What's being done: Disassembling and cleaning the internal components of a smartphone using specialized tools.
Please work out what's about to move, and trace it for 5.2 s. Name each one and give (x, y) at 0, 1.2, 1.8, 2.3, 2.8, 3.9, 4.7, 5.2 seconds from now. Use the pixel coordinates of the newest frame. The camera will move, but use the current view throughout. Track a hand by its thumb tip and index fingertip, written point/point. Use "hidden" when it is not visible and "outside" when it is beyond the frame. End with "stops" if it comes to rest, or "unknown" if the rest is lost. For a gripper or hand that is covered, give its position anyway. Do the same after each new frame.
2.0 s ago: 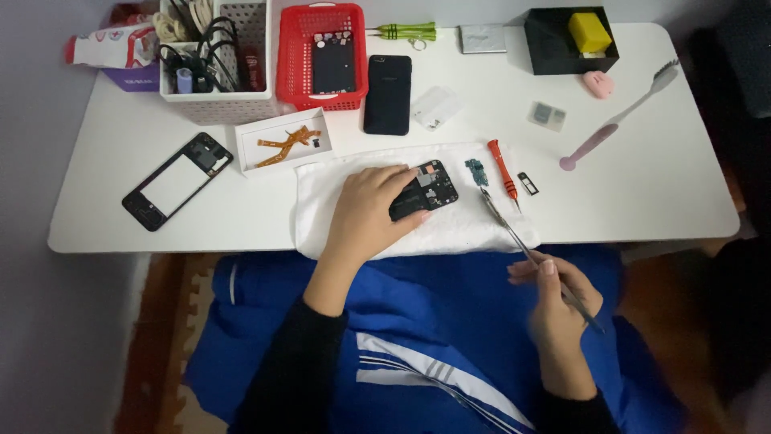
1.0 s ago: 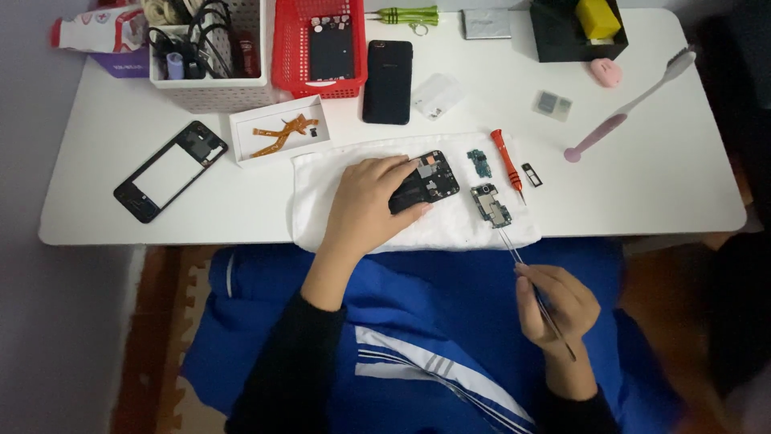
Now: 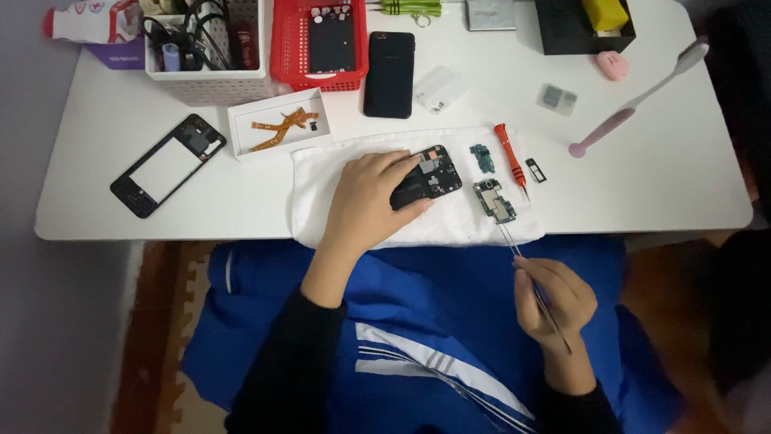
phone motherboard with metal shields: (494, 201) (498, 201) (489, 183) (491, 207) stops
metal tweezers: (535, 287) (547, 279) (576, 288) (560, 282) (624, 286) (626, 149) hidden hidden
pink and white toothbrush: (637, 101) (637, 101) (637, 101) (637, 101) (637, 101) (637, 101) (627, 123) (666, 105)
left hand: (428, 202)/(420, 157) (466, 222)/(478, 215) (472, 183)/(485, 174) (462, 220)/(469, 201) (460, 228)/(458, 222) (449, 231)/(449, 224) stops
right hand: (519, 265)/(514, 264) (540, 260)/(525, 256) (558, 274)/(546, 270) (538, 264)/(527, 264) (608, 272)/(604, 255) (645, 135)/(627, 115) (584, 138)/(584, 139) (621, 135)/(620, 140)

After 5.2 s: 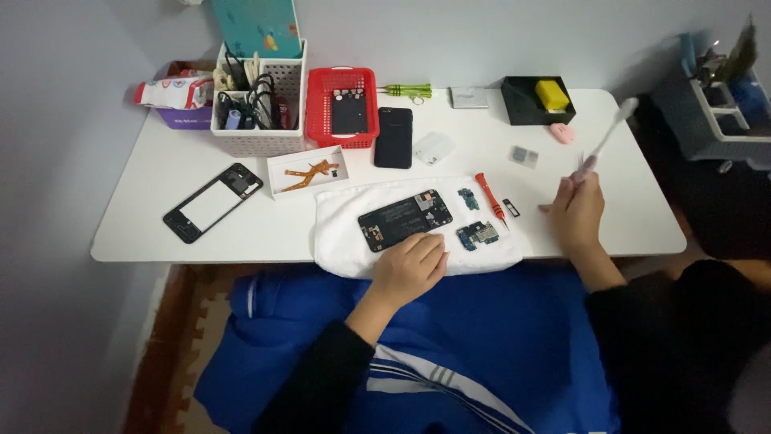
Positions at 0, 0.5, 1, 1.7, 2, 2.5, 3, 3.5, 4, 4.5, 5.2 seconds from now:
pink and white toothbrush: (595, 154) (552, 170) (409, 254) (423, 251) (438, 239) (413, 256) (410, 254) (437, 237) (422, 267) (428, 263) (464, 242)
left hand: (451, 253)/(445, 248) (456, 255)/(445, 251) (391, 249)/(358, 211) (387, 245)/(362, 213) (386, 245)/(361, 213) (390, 247)/(363, 215) (388, 247)/(361, 214) (388, 248)/(362, 216) stops
right hand: (572, 179)/(572, 183) (554, 192)/(563, 188) (425, 285)/(412, 253) (435, 280)/(423, 252) (453, 272)/(443, 242) (432, 287)/(417, 258) (428, 288)/(414, 254) (450, 267)/(441, 239) (436, 301)/(423, 271) (448, 294)/(430, 267) (473, 273)/(467, 245)

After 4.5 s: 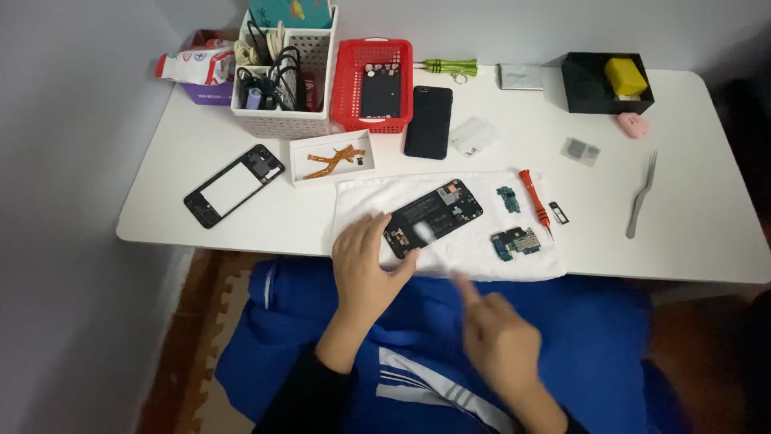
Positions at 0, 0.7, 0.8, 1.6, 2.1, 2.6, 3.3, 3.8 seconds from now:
pink and white toothbrush: (455, 277) (500, 257) (485, 262) (495, 239) (502, 227) (511, 233) (500, 249) (502, 258)
right hand: (476, 307)/(458, 276) (506, 286)/(503, 254) (498, 286)/(491, 260) (507, 266)/(494, 237) (508, 250)/(498, 237) (517, 252)/(510, 251) (515, 271)/(505, 249) (515, 284)/(504, 257)

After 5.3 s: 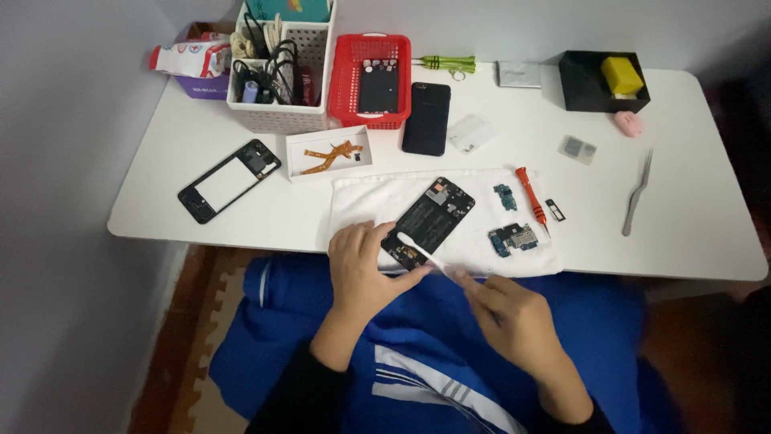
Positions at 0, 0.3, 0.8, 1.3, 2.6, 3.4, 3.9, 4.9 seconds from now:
pink and white toothbrush: (457, 276) (445, 267) (474, 229) (445, 253) (479, 216) (510, 244) (515, 272) (489, 272)
left hand: (428, 265)/(391, 226) (422, 268)/(390, 225) (420, 264)/(383, 214) (416, 262)/(382, 214) (421, 261)/(389, 223) stops
right hand: (471, 296)/(455, 272) (456, 285)/(445, 285) (486, 253)/(475, 245) (460, 281)/(452, 276) (487, 237)/(476, 214) (523, 266)/(515, 243) (520, 293)/(516, 267) (496, 297)/(493, 270)

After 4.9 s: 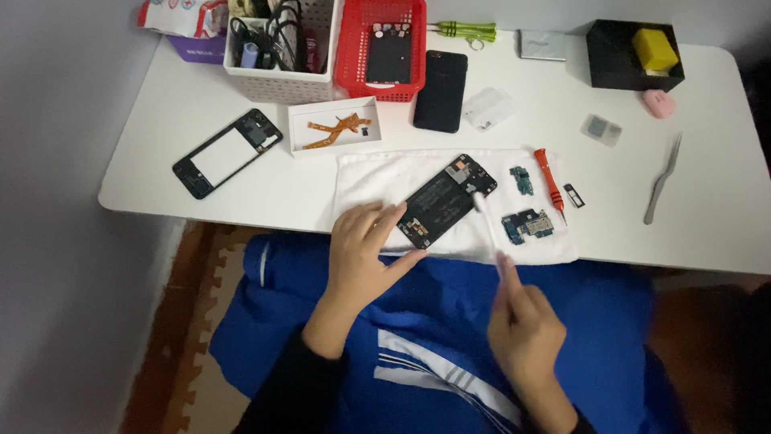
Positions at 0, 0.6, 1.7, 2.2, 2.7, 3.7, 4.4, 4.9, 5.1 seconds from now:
opened black phone chassis: (446, 201) (446, 204) (443, 208) (444, 203) (416, 201) (413, 234) stops
pink and white toothbrush: (501, 259) (473, 286) (445, 294) (478, 281) (492, 278) (516, 314) (531, 361) (541, 388) (546, 398)
left hand: (426, 248)/(403, 207) (425, 249)/(402, 204) (430, 256)/(394, 197) (419, 242)/(394, 199) (379, 233)/(371, 199) (402, 246)/(414, 250) (385, 238)/(408, 244) (389, 234)/(407, 238) (390, 236)/(405, 237)
right hand: (508, 285)/(506, 257) (477, 311)/(476, 286) (459, 311)/(448, 290) (489, 301)/(481, 272) (496, 301)/(479, 273) (514, 332)/(507, 341) (534, 376)/(524, 396) (547, 401)/(529, 418) (559, 397)/(530, 428)

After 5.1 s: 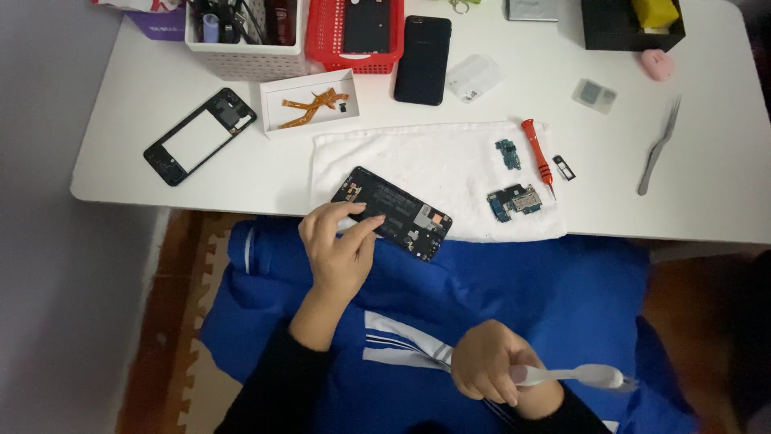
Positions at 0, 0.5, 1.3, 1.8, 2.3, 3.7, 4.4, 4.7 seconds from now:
opened black phone chassis: (392, 213) (399, 227) (396, 226) (394, 223) (394, 219) (394, 198) (397, 194) (400, 193)
pink and white toothbrush: (530, 375) (515, 352) (475, 241) (469, 217) (466, 256) (443, 215) (462, 257) (465, 267)
left hand: (367, 218)/(381, 218) (413, 276)/(387, 235) (415, 286)/(394, 207) (412, 283)/(399, 220) (416, 275)/(396, 219) (403, 250)/(380, 247) (387, 239)/(378, 244) (388, 238)/(379, 242)
right hand: (543, 373)/(513, 404) (479, 299)/(455, 302) (481, 257)/(476, 228) (472, 233)/(465, 218) (468, 274)/(465, 245) (447, 235)/(441, 225) (470, 277)/(457, 254) (472, 288)/(462, 263)

